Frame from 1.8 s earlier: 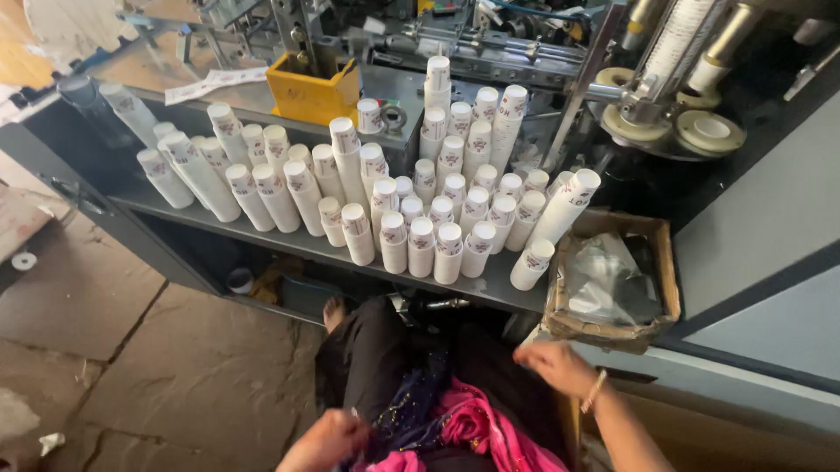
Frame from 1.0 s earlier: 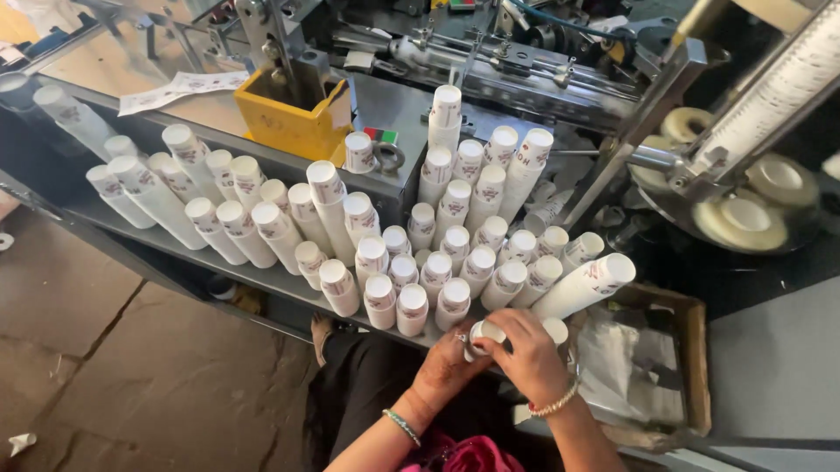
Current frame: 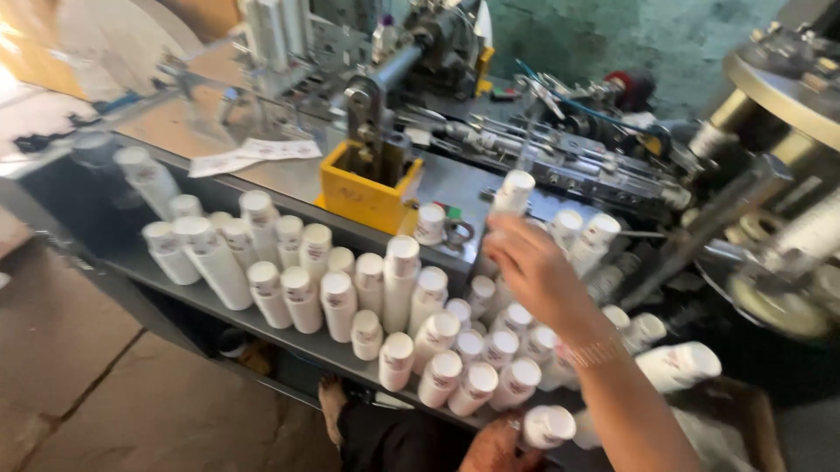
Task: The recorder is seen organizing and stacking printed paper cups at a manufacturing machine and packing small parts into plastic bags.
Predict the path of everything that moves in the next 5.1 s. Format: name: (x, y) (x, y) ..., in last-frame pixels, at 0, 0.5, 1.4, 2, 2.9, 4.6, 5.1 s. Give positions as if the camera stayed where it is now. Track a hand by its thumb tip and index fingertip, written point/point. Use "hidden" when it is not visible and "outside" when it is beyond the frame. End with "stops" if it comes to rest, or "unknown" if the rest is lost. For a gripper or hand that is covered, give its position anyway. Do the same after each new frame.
short stack of paper cups: (542, 427) (529, 434) (512, 414) (511, 411) (547, 397) stops
small stack of paper cups: (601, 427) (602, 428) (553, 404) (554, 403) (589, 423) (584, 429) (584, 429)
left hand: (533, 442)/(520, 413) (532, 456)/(523, 418) (507, 438)/(486, 412) (506, 427)/(500, 435) (496, 458)/(486, 464) (467, 434)/(475, 427) (440, 420)/(441, 412)
right hand: (491, 255)/(490, 241) (618, 434)/(641, 406) (525, 432)/(538, 389) (519, 427)/(532, 401) (566, 435)/(588, 425) unknown

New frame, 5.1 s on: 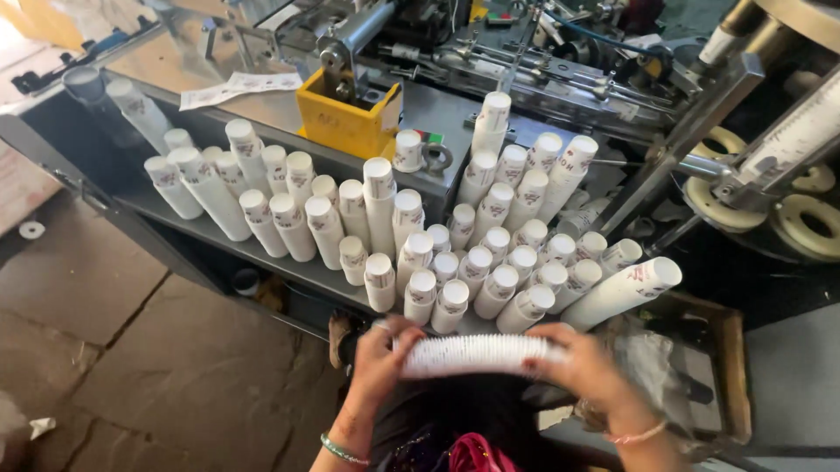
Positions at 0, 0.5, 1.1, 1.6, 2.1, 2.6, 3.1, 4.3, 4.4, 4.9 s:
long stack of paper cups: (479, 355) (509, 329) (559, 352) (575, 341) (519, 338) (442, 85) (570, 328) (524, 336) (521, 329) (509, 318)
left hand: (416, 332)/(419, 328) (510, 365)/(497, 326) (497, 384)/(489, 337) (479, 377)/(473, 339) (442, 355)/(438, 322) (390, 340)/(395, 312) (442, 357)/(461, 336) (509, 362)/(498, 326) (507, 359)/(495, 325) (490, 345)/(485, 348)
right hand: (521, 369)/(523, 339) (515, 352)/(515, 308) (506, 380)/(508, 337) (507, 372)/(514, 323) (457, 336)/(469, 294) (423, 135)/(425, 111) (497, 359)/(502, 308) (522, 371)/(528, 340) (523, 367)/(532, 327) (516, 339)/(529, 298)

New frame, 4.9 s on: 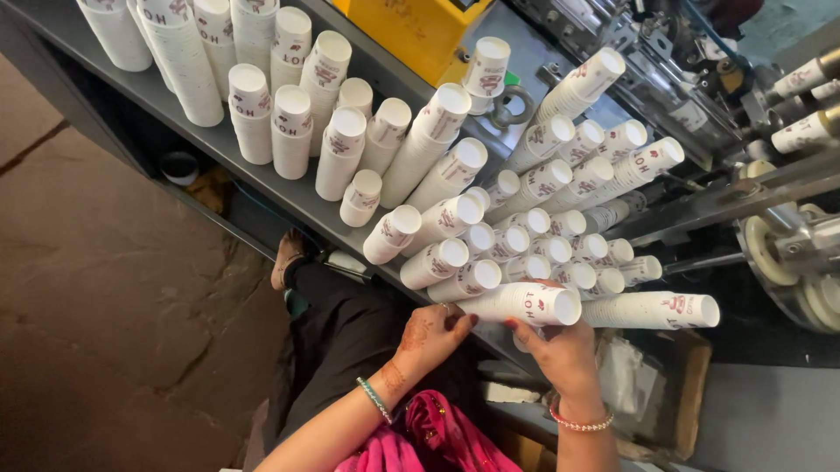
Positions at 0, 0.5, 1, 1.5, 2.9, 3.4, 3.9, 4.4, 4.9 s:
long stack of paper cups: (518, 304) (523, 302) (605, 346) (538, 326) (541, 339) stops
clear plastic bag: (633, 383) (633, 383) (633, 383) (633, 383) (614, 358) (572, 399) (535, 402) (510, 418) (512, 418)
left hand: (474, 319)/(463, 319) (485, 315)/(477, 327) (462, 324)/(453, 329) (482, 328)/(475, 332) outside (503, 365)/(491, 374) (523, 401)/(521, 383) (503, 366)/(486, 387) (507, 402)/(498, 399)
right hand: (509, 323)/(535, 284) (509, 320)/(534, 283) (569, 352)/(601, 325) (514, 342)/(535, 321) (579, 367)/(579, 364) (619, 392)/(619, 382) (555, 397)/(556, 386) (551, 417)/(548, 413) (538, 406)/(545, 406)

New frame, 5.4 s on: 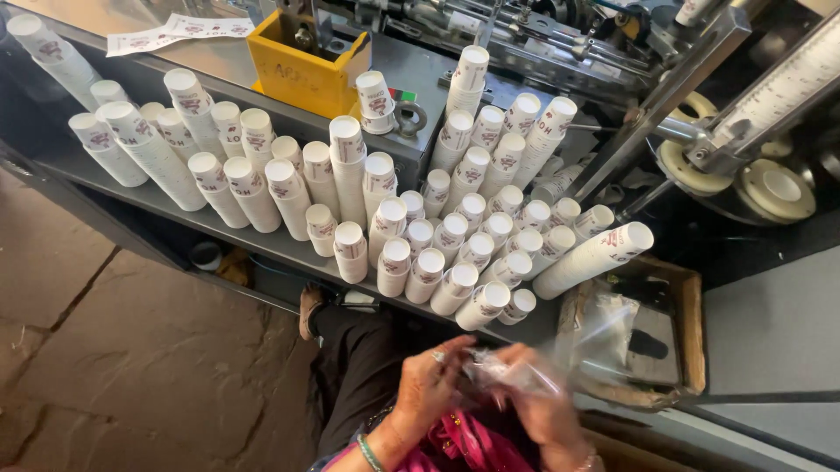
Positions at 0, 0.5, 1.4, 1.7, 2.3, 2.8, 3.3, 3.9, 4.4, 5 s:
long stack of paper cups: (483, 305) (483, 305) (475, 405) (478, 414) hidden hidden hidden hidden hidden hidden
clear plastic bag: (505, 374) (524, 427) (476, 389) (498, 378) (492, 410) (468, 405) (427, 370) (286, 411) (270, 354) (117, 218)
left hand: (466, 360)/(474, 341) (491, 421)/(484, 419) (466, 331)/(471, 322) (492, 395)/(496, 350) (500, 364)/(501, 364) (455, 350)/(454, 345) (387, 366)/(398, 355) (265, 395)/(275, 385) (245, 343)/(256, 334) (91, 190)/(115, 203)
right hand: (498, 372)/(498, 366) (474, 355)/(479, 359) (488, 345)/(486, 339) (525, 324)/(532, 323) (574, 432)/(576, 395) (479, 408)/(453, 390) (456, 269)/(455, 266) (433, 72)/(428, 71) (434, 86)/(424, 80) (448, 134)/(434, 122)

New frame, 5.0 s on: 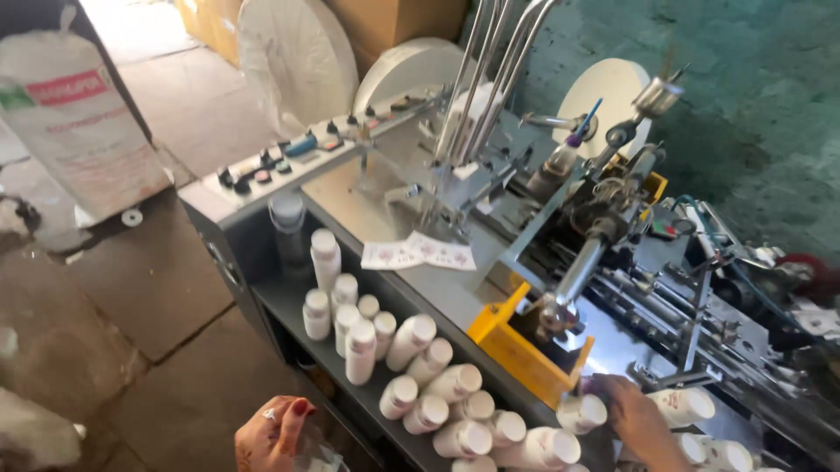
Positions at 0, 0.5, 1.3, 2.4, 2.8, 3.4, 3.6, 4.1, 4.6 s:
hinged metal feeder plate with guide rods: (453, 184) (453, 184) (444, 168) (446, 167) (448, 170) (448, 186) (452, 188) (451, 175) (458, 191)
bunch of printed paper cup blanks: hidden hidden hidden hidden hidden (452, 290) (439, 266) (448, 260) (448, 260)
left hand: (300, 402)/(307, 408) (380, 90)/(370, 104) outside outside outside outside outside outside outside/(507, 6)
right hand: (607, 403)/(593, 383) (678, 395)/(668, 373) (513, 216)/(514, 219) (489, 233)/(502, 218) (474, 197)/(485, 200) (457, 299)/(468, 299) (452, 257)/(465, 260) (364, 227)/(372, 222) (389, 245)/(389, 239)

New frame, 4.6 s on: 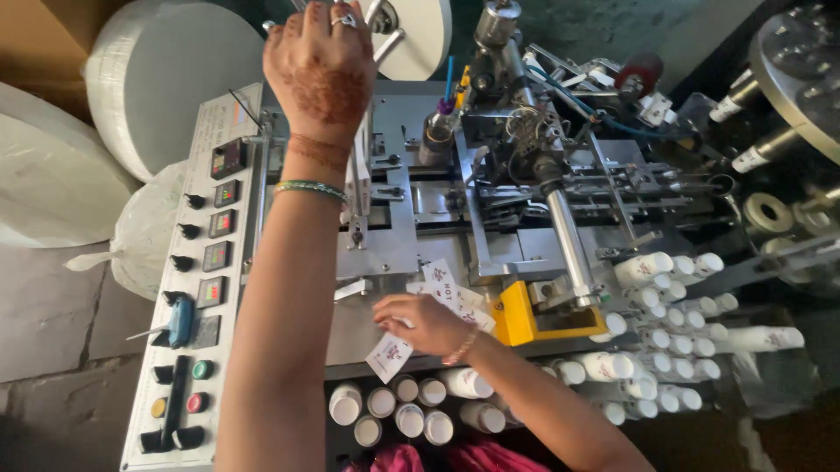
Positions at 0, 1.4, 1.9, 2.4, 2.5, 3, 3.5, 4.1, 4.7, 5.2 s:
clear plastic bag: hidden (420, 450) outside outside outside outside outside (379, 446) outside (371, 463)
hinged metal feeder plate with guide rods: (367, 197) (345, 196) stops
bunch of printed paper cup blanks: (453, 295) (453, 295) (434, 295) (436, 294) (438, 292) (436, 282) (436, 288) (438, 281) (393, 392) (354, 372)
left hand: (347, 5)/(342, 16) (432, 383)/(425, 394) (392, 405)/(388, 414) (392, 409)/(388, 416) (390, 411)/(385, 416) (391, 413)/(386, 414) (386, 414)/(381, 413) (385, 378)/(378, 380) (396, 400)/(395, 396) (365, 385)/(363, 387)
right hand: (385, 327)/(377, 319) (525, 300)/(526, 290) (442, 283)/(455, 279) (454, 289)/(458, 283) (462, 286)/(463, 280) (450, 310)/(457, 299) (445, 312)/(454, 302) (448, 300)/(455, 292) (431, 323)/(425, 317) (436, 299)/(443, 299)

